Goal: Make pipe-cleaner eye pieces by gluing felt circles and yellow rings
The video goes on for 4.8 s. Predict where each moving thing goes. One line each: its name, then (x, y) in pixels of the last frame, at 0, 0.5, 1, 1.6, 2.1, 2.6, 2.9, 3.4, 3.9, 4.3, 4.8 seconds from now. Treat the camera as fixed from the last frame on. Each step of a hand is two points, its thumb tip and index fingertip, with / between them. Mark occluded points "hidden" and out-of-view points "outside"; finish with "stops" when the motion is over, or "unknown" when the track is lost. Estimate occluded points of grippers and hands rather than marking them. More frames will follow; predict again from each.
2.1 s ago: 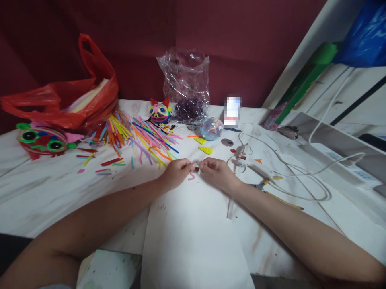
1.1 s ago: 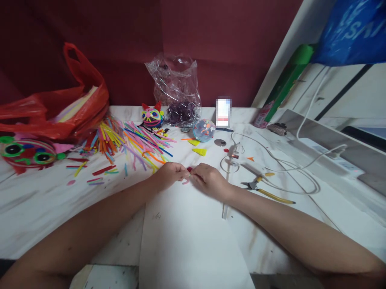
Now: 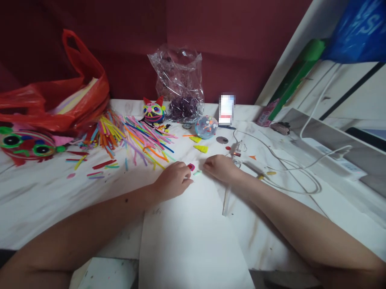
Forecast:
short green pipe-cleaner piece: (197, 173) (197, 173) (193, 172) (192, 170) (191, 168) (191, 168) (190, 170) (197, 174) (196, 166) (192, 165) (192, 166)
left hand: (190, 179)/(188, 181) (188, 175)/(189, 179) (191, 170)/(189, 175) (194, 173)/(191, 175) (194, 171)/(189, 170) (193, 170)/(188, 172) (192, 166)/(188, 171) (187, 168)/(187, 170) stops
right hand: (205, 167)/(206, 172) (203, 174)/(202, 176) (197, 170)/(196, 173) (197, 169)/(194, 171) (196, 168)/(193, 170) (194, 169)/(192, 171) (195, 170)/(197, 173) (202, 174)/(195, 173) (203, 168)/(195, 167) (201, 168)/(193, 164) (198, 167)/(196, 166)

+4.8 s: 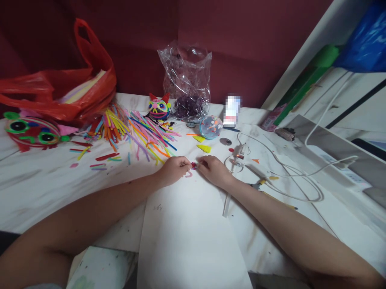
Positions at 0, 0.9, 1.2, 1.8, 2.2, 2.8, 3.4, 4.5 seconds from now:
short green pipe-cleaner piece: (195, 164) (195, 167) (197, 164) (198, 165) (201, 163) (202, 166) (204, 169) (204, 169)
white hot glue gun: (239, 153) (239, 153) (239, 153) (239, 153) (239, 153) (239, 153) (239, 153) (223, 161)
left hand: (191, 168)/(191, 170) (197, 166)/(192, 171) (197, 168)/(193, 173) (197, 169)/(193, 172) (190, 163)/(189, 167) (186, 163)/(187, 167) (199, 189)/(197, 194) (205, 218)/(205, 200)
right hand: (200, 166)/(198, 165) (195, 164)/(197, 168) (194, 165)/(197, 169) (196, 162)/(198, 167) (207, 166)/(203, 169) (208, 169)/(204, 170) (253, 144)/(250, 144) (224, 167)/(223, 177)

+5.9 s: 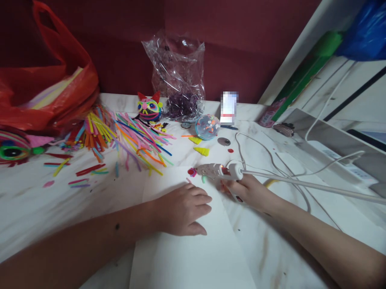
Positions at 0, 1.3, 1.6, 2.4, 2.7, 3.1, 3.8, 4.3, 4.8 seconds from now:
white hot glue gun: (222, 172) (222, 171) (222, 171) (231, 168) (227, 172) stops
left hand: (210, 236)/(207, 214) (208, 235)/(205, 208) (209, 235)/(205, 208) (208, 233)/(205, 208) (206, 233)/(205, 208) (207, 235)/(204, 206) stops
right hand: (224, 181)/(225, 192) (223, 181)/(226, 193) (223, 181)/(226, 194) (233, 177)/(233, 189) (230, 180)/(232, 193) (228, 183)/(232, 195) stops

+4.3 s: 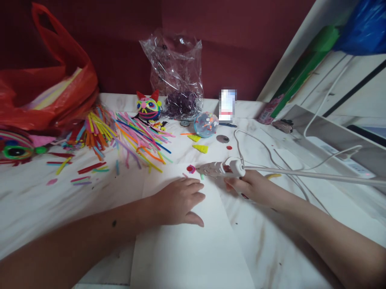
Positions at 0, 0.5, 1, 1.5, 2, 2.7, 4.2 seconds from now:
white hot glue gun: (224, 169) (223, 169) (224, 169) (224, 169) (230, 163) (223, 172) (223, 172)
right hand: (226, 180)/(231, 191) (226, 179)/(231, 191) (226, 179)/(231, 193) (226, 179)/(233, 193) (231, 173)/(230, 181) (226, 182)/(231, 194) (226, 183)/(234, 196)

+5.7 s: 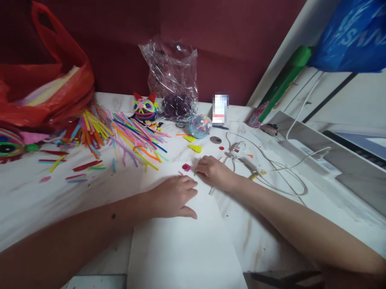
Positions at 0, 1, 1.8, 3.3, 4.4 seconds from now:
short green pipe-cleaner piece: (195, 173) hidden (192, 168) (189, 165) (188, 165)
right hand: (198, 172)/(195, 175) (197, 167)/(193, 168) (195, 169)/(194, 170) (191, 170)/(187, 168) (192, 170)/(189, 169)

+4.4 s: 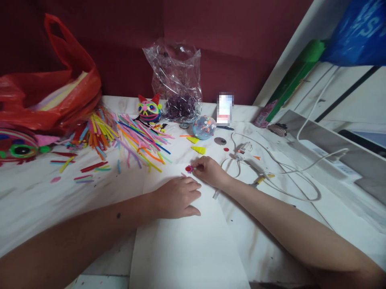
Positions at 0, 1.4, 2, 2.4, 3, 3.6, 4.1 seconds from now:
left hand: (200, 215)/(196, 199) (199, 214)/(197, 199) (193, 183)/(190, 185) (181, 175)/(179, 180) (187, 176)/(185, 181) (186, 181)/(183, 187) (188, 179)/(185, 184)
right hand: (196, 172)/(192, 171) (201, 168)/(195, 166) (202, 166)/(193, 165) (204, 161)/(201, 162) (193, 176)/(191, 182) (190, 180)/(189, 186) (191, 177)/(191, 182)

